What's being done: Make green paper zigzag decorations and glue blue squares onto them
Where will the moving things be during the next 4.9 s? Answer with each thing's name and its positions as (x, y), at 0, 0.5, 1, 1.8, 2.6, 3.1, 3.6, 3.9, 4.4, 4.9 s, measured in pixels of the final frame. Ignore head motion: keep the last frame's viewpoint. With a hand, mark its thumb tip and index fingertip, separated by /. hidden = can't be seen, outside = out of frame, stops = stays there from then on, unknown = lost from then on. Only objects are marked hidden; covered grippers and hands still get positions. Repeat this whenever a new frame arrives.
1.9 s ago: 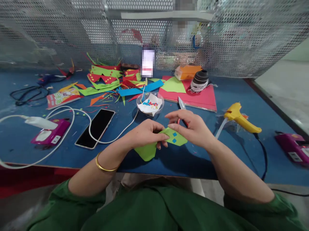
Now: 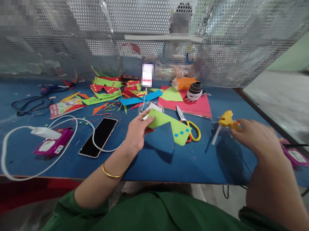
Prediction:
green paper zigzag cutout: (169, 122) (170, 126) (173, 137) (178, 138) (165, 132) stops
yellow hot glue gun: (229, 121) (228, 121) (216, 120) (187, 119) (183, 134) stops
left hand: (156, 116)/(152, 110) (158, 119)/(156, 112) (163, 124)/(160, 115) (168, 126)/(162, 122) (160, 119)/(161, 121) (161, 122)/(161, 122) stops

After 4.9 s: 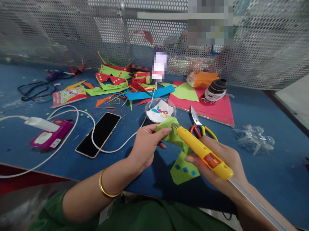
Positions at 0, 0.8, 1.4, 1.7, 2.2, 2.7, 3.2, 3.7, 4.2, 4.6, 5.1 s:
green paper zigzag cutout: (178, 141) (177, 141) (177, 141) (178, 141) (181, 144) (182, 144) (183, 146) (180, 146) stops
yellow hot glue gun: (204, 152) (203, 154) (203, 154) (207, 153) (218, 155) (276, 119) (258, 131) (261, 132) stops
left hand: (174, 128)/(173, 129) (174, 128)/(173, 129) (173, 129)/(173, 129) (174, 129)/(174, 129) (174, 129)/(173, 129) (175, 127)/(172, 126) (175, 129)/(172, 128) (175, 132)/(175, 134) (176, 135)/(174, 140) (175, 135)/(174, 140) (173, 132)/(173, 136)
right hand: (185, 154)/(199, 157) (185, 155)/(200, 158) (186, 156)/(198, 157) (188, 154)/(199, 156) (194, 158)/(198, 154) (251, 128)/(262, 125) (253, 139)/(263, 143) (172, 105)/(168, 108) (160, 106)/(162, 109) (160, 106)/(162, 109) (160, 99)/(160, 101)

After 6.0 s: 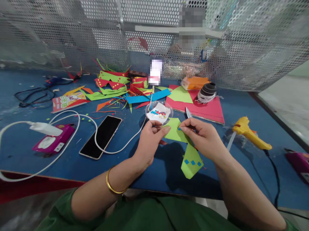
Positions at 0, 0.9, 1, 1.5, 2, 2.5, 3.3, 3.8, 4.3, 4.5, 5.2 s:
green paper zigzag cutout: (186, 141) (186, 142) (184, 143) (182, 143) (182, 144) (182, 143) (183, 143) (183, 142) (182, 143) (183, 143) (181, 145)
small blue paper square: (180, 128) (178, 130) (177, 131) (175, 132) (173, 130) stops
left hand: (172, 128)/(163, 125) (176, 131)/(174, 131) (176, 131)/(174, 131) (176, 131)/(173, 132) (174, 129)/(171, 131) (174, 129)/(171, 131) (175, 130)/(173, 129) (175, 128)/(174, 129) (178, 129)/(175, 129) stops
right hand: (182, 127)/(180, 130) (182, 128)/(180, 131) (181, 129)/(179, 133) (179, 131)/(177, 134) (182, 129)/(179, 128) (176, 131)/(176, 133) (177, 131)/(178, 133) (177, 129)/(177, 132) stops

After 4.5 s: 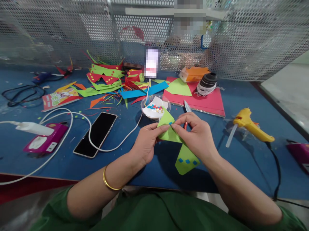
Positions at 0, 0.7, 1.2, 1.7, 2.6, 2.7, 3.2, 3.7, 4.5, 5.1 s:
green paper zigzag cutout: (180, 139) (178, 141) (178, 141) (178, 142) (185, 134) (185, 133) (184, 132) (181, 127) (178, 122) (178, 122)
yellow hot glue gun: (249, 123) (249, 123) (249, 123) (249, 123) (249, 123) (249, 123) (248, 121) (230, 127) (188, 141) (188, 141)
small blue paper square: (171, 124) (170, 124) (172, 125) (172, 125) (172, 119) (170, 118) (169, 118) (167, 116) stops
right hand: (174, 124)/(176, 127) (174, 123)/(177, 119) (175, 125)/(177, 121) (175, 125)/(176, 121) (226, 111)/(226, 104) (245, 116)/(249, 112) (245, 127)/(250, 126) unknown

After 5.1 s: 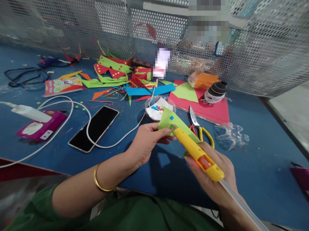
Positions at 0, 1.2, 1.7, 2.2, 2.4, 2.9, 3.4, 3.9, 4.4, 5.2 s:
green paper zigzag cutout: (183, 128) (184, 128) (184, 128) (184, 129) (184, 129) (184, 129) (185, 129) (184, 131) (185, 131) (186, 134)
yellow hot glue gun: (198, 153) (199, 153) (199, 153) (198, 154) (198, 154) (201, 154) (203, 156) (234, 161) (237, 145) (238, 132)
right hand: (187, 156)/(193, 157) (187, 156)/(195, 158) (187, 156)/(195, 158) (186, 156)/(194, 157) (187, 156)/(195, 158) (187, 156)/(195, 159) (189, 157)/(194, 159) (207, 161)/(202, 155) unknown

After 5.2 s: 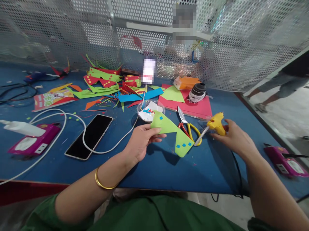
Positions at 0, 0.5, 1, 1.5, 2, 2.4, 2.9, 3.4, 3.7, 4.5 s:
green paper zigzag cutout: (174, 130) (174, 134) (175, 136) (176, 138) (174, 136) (173, 131) (172, 130) (174, 127) (174, 126) (172, 127)
small blue paper square: (161, 118) (163, 122) (166, 126) (166, 127) (165, 125) (161, 119) (164, 119) (169, 116) (169, 115) (164, 115)
small blue paper square: hidden hidden hidden hidden (150, 104) (170, 106) (169, 124) (172, 121) (172, 120) (164, 128)
left hand: (164, 128)/(164, 128) (164, 132)/(165, 133) (166, 136)/(168, 136) (167, 137)/(170, 137) (165, 135)/(167, 135) (163, 130)/(165, 129) (164, 129)/(164, 128) (159, 123)/(158, 135) (163, 126)/(152, 130) (166, 127)/(164, 127)
right hand: (211, 131)/(222, 121) (228, 114)/(227, 106) (151, 108)/(151, 112) (148, 109)/(150, 112) (153, 105)/(152, 107) (170, 106)/(170, 109) (169, 123)/(169, 125) (175, 121)/(173, 123) (175, 121)/(173, 123) (169, 127)/(166, 127)

